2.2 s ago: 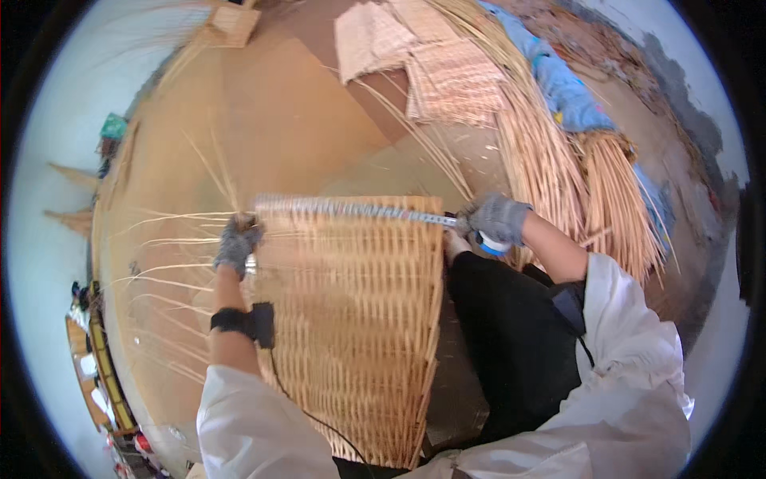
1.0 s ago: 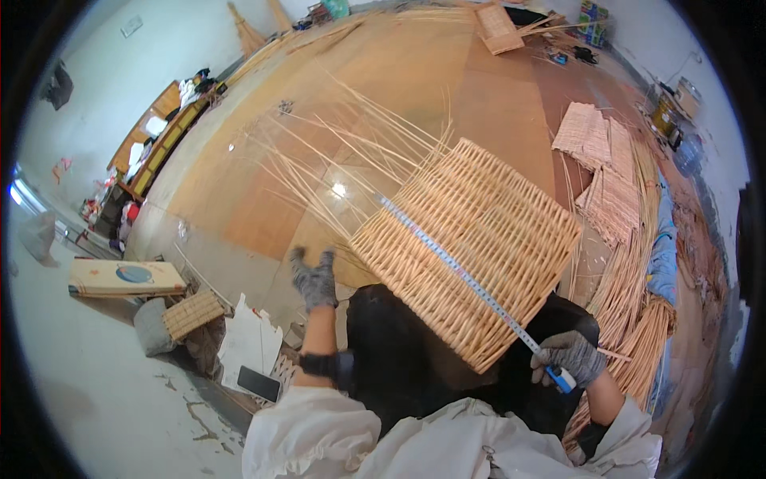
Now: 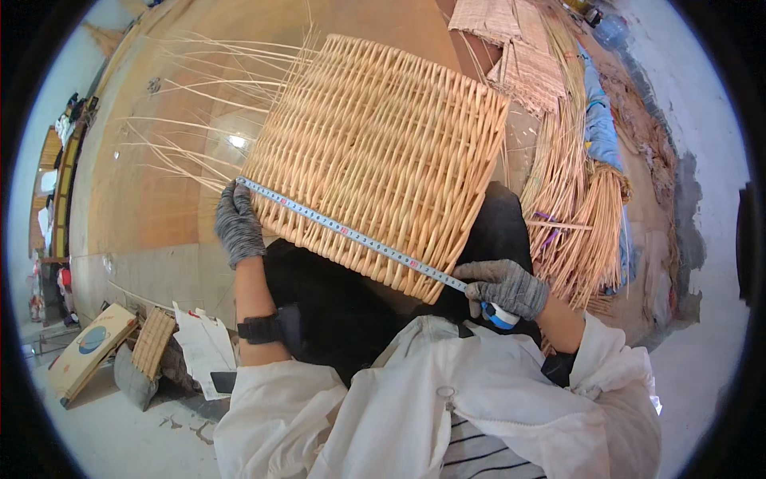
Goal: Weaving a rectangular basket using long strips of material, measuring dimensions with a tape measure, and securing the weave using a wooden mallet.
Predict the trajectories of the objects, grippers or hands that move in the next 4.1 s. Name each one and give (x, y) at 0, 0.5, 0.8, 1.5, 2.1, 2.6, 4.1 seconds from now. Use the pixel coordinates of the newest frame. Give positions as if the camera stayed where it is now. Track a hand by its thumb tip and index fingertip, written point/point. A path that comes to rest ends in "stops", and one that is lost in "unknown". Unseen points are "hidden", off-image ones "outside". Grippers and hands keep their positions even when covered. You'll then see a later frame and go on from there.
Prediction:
woven wicker basket: (373, 162) (376, 162) (377, 163) (365, 151) (391, 155) (385, 160) (389, 153)
blue and white tape measure: (499, 315) (498, 325) (506, 261) (523, 233) (521, 275) (505, 225) (481, 210)
left hand: (240, 187)/(236, 183) (244, 187)/(237, 183) (253, 177)/(243, 187) (248, 207)/(243, 199) (260, 151)/(251, 144) (273, 129)/(245, 151) (284, 104)/(275, 113)
right hand: (468, 294)/(453, 278) (469, 298)/(471, 304) (484, 217)/(478, 229) (482, 215)/(486, 227) (485, 249)/(484, 258) (480, 184)/(474, 197) (459, 170)/(459, 185)

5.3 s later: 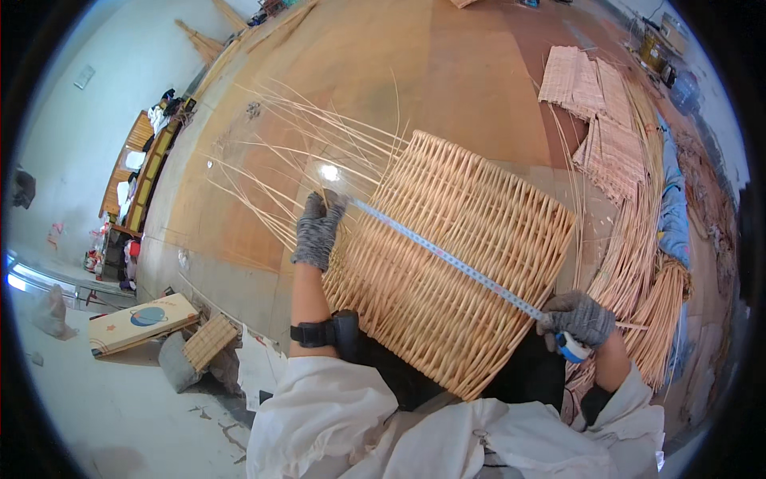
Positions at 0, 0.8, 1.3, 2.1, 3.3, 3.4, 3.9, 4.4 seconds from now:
woven wicker basket: (449, 261) (445, 264) (461, 262) (475, 277) (447, 282) (443, 279) (465, 264) (469, 263)
blue and white tape measure: (572, 347) (558, 375) (572, 325) (609, 327) (581, 359) (578, 360) (583, 363) (603, 335)
left hand: (343, 200)/(336, 198) (348, 218)/(342, 211) (365, 185)/(362, 172) (405, 159)/(401, 166) (395, 184)/(395, 177) (391, 182)/(392, 174) (394, 154)/(389, 151) (401, 155)/(397, 142)
right hand: (543, 322)/(542, 331) (530, 350)/(520, 337) (565, 289)/(557, 294) (593, 291)/(591, 305) (560, 325)/(550, 315) (557, 329)/(546, 314) (561, 330)/(555, 330) (585, 305)/(579, 309)

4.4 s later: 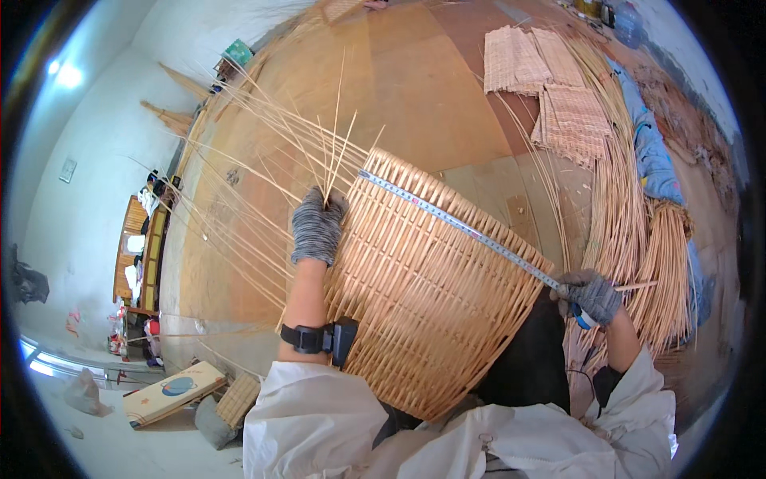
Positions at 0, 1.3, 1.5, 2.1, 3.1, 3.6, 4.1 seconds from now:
woven wicker basket: (429, 281) (388, 272) (401, 268) (412, 257) (432, 301) (470, 314) (453, 322)
blue and white tape measure: (583, 316) hidden hidden (581, 353) (581, 353) hidden hidden
purple-handled pruning shears: (611, 289) (611, 289) (611, 289) (611, 289) (605, 314) (670, 346) (606, 366)
thick wooden stick: (632, 286) (632, 286) (630, 273) (598, 354) hidden hidden hidden
left hand: (339, 203)/(333, 193) (313, 199)/(312, 186) (285, 197)/(300, 185) (357, 167)/(357, 159) (341, 232)/(342, 222) (421, 242)/(408, 220) (539, 384)/(523, 364)
right hand: (559, 289)/(556, 295) (572, 339)/(578, 339) (610, 297)/(611, 295) (577, 412)/(577, 411) (603, 310)/(604, 313) (663, 356)/(659, 351) (593, 384)/(562, 344)

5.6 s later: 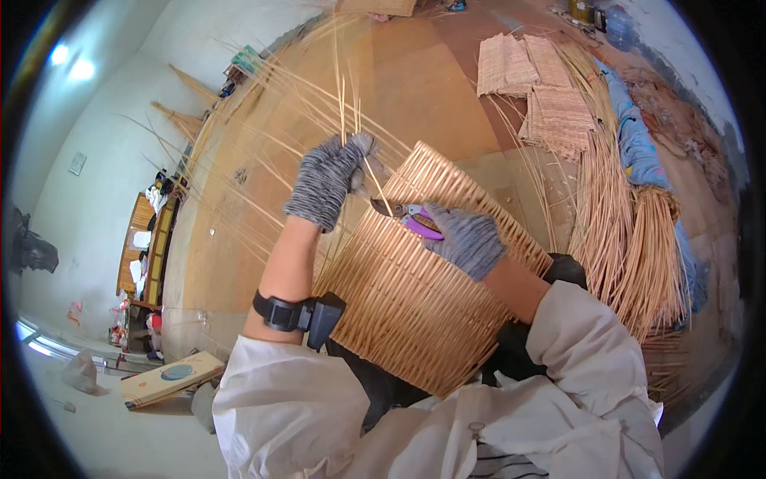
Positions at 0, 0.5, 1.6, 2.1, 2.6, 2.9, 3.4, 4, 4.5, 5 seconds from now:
woven wicker basket: (425, 275) (417, 274) (396, 273) (408, 271) (453, 260) (423, 266) (422, 281) (420, 225) (409, 247) (411, 240)
purple-handled pruning shears: (409, 217) (376, 263) (358, 285) (378, 293) (552, 178) (534, 212) (539, 260) (496, 289) (471, 287) (474, 289)
bunch of wicker strip ends: (352, 129) (339, 158) (270, 198) (209, 334) hidden hidden hidden hidden hidden hidden
left hand: (367, 137)/(372, 150) (351, 196)/(353, 207) (280, 214)/(300, 235) (198, 338)/(196, 328) (315, 473)/(306, 476) (352, 353)/(342, 335) (452, 155)/(425, 169) (370, 292)/(363, 284) (358, 301)/(351, 293) (378, 291)/(370, 286)
right hand: (424, 250)/(430, 203) (397, 292)/(399, 243) (388, 310)/(385, 267) (404, 319)/(398, 280) (545, 193)/(550, 174) (534, 230)/(536, 218) (547, 250)/(542, 248) (488, 302)/(495, 292) (472, 308)/(483, 283) (480, 313)/(491, 295)

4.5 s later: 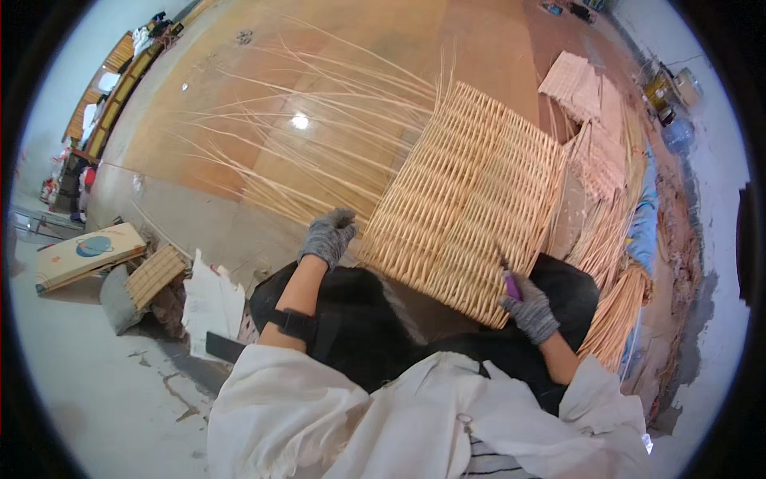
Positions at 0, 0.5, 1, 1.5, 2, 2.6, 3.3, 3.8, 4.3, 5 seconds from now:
woven wicker basket: (464, 204) (460, 194) (461, 191) (458, 219) (478, 228) (428, 199) (485, 197) (455, 199) (442, 186) (439, 204)
blue and white tape measure: hidden hidden hidden hidden hidden (530, 347) hidden hidden (474, 314) (459, 317)
purple-handled pruning shears: (509, 278) (497, 277) (508, 233) (454, 310) (544, 294) (530, 369) hidden hidden hidden hidden
left hand: (357, 232)/(348, 218) (388, 230)/(375, 219) (393, 210)/(374, 210) (346, 170)/(346, 173) (362, 181)/(357, 167) (345, 157)/(314, 131) (431, 284)/(427, 232) (506, 319)/(510, 311) (342, 121)/(335, 121) (348, 142)/(342, 140)
right hand: (498, 299)/(510, 276) (491, 302)/(501, 287) (502, 255)/(508, 239) (454, 322)/(453, 303) (534, 309)/(536, 304) (523, 367)/(529, 371) (539, 346)/(536, 347) (520, 327)/(521, 301) (458, 299)/(454, 305) (443, 300)/(436, 302)

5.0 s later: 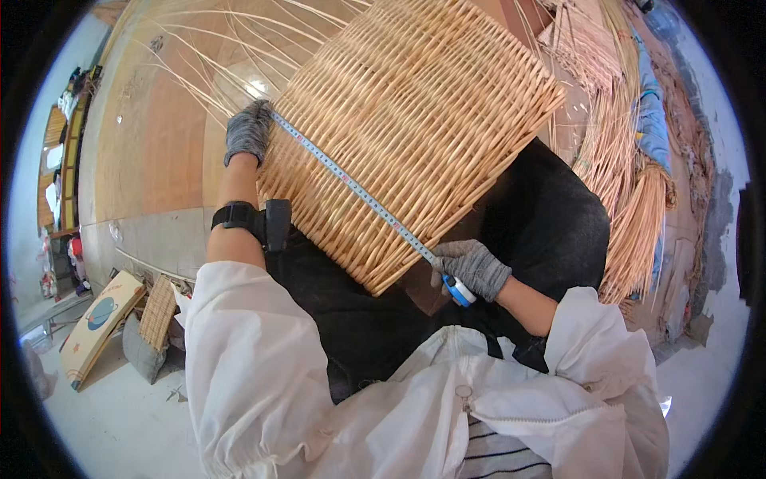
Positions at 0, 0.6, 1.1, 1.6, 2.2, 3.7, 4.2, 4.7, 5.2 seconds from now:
woven wicker basket: (405, 138) (392, 131) (391, 142) (383, 140) (357, 142) (366, 129) (385, 145) (390, 137) (383, 137)
blue and white tape measure: (457, 291) (441, 303) (424, 320) (427, 300) (428, 221) (428, 222) (434, 203) (437, 205) (523, 238)
left hand: (269, 106)/(264, 105) (246, 154)/(249, 149) (249, 146)/(251, 136) (244, 153)/(249, 146) (236, 152)/(257, 151) (276, 111)/(266, 111) (274, 96)/(251, 103) (252, 105)/(243, 109) (382, 284)/(360, 279)
right hand: (436, 262)/(429, 263) (423, 276)/(422, 284) (414, 290)/(408, 291) (425, 259)/(424, 268) (445, 186)/(445, 192) (436, 195)/(438, 210) (432, 170)/(422, 180) (425, 164)/(414, 174) (524, 180)/(509, 184)

